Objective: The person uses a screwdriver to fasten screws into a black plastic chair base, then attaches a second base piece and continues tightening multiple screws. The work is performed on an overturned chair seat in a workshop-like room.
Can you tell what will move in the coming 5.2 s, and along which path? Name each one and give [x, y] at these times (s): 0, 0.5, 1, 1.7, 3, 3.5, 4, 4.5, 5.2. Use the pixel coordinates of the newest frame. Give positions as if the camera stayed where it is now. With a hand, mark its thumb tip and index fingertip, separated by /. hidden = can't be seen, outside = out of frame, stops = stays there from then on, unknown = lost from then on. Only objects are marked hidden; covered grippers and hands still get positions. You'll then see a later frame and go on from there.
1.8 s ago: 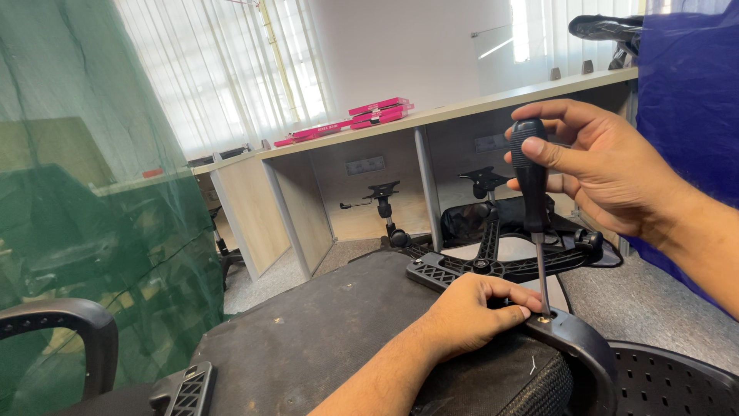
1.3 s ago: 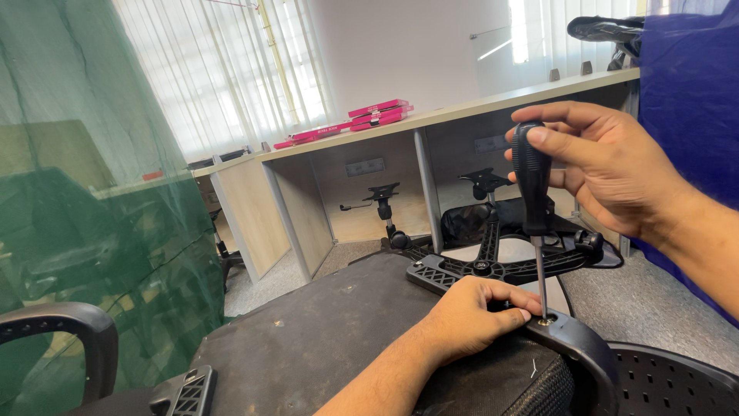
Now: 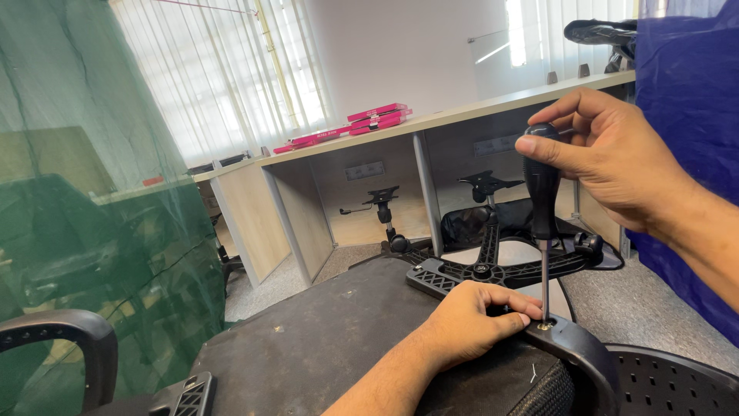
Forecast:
black-handled screwdriver: [544, 220] [533, 220] [538, 218] [534, 221] [524, 197] [507, 200] [466, 202] [451, 210] [446, 214]
left hand: [526, 322]/[540, 316] [527, 322]/[540, 318] [525, 321]/[539, 315] [526, 322]/[541, 316] [503, 303]/[504, 293] [480, 295]/[436, 266] [472, 302]/[447, 274] [474, 298]/[461, 290] [472, 296]/[462, 291]
right hand: [525, 146]/[527, 132] [514, 159]/[516, 132] [533, 137]/[515, 126] [532, 139]/[513, 130] [536, 127]/[535, 92] [516, 143]/[517, 113] [459, 153]/[459, 127] [433, 164]/[437, 139] [418, 170]/[430, 141]

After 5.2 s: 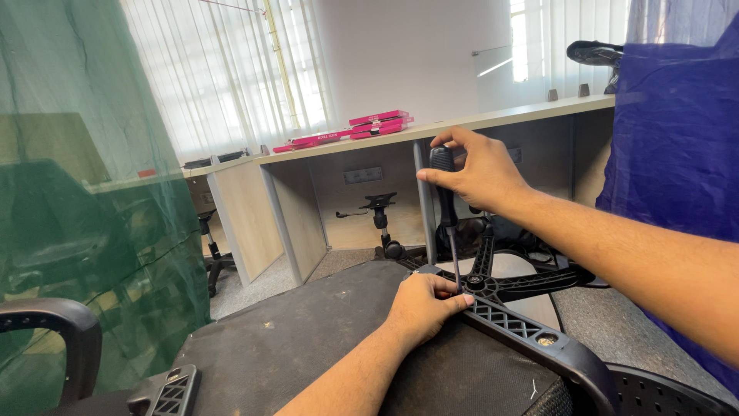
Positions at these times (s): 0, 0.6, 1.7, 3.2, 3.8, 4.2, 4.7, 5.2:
left hand: [471, 301]/[460, 296] [468, 301]/[462, 299] [469, 306]/[462, 297] [450, 297]/[459, 295] stops
right hand: [424, 174]/[438, 146] [440, 156]/[434, 149] [429, 167]/[428, 156] [438, 153]/[428, 151] [427, 165]/[429, 154] stops

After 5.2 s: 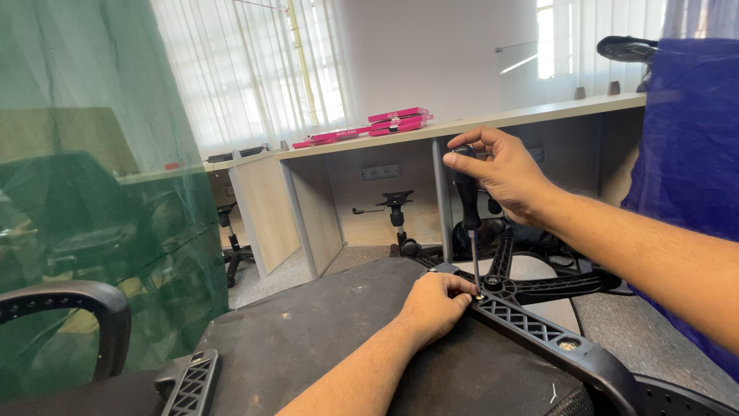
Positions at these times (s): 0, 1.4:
right hand: [451, 157]/[448, 149] [467, 146]/[458, 145]

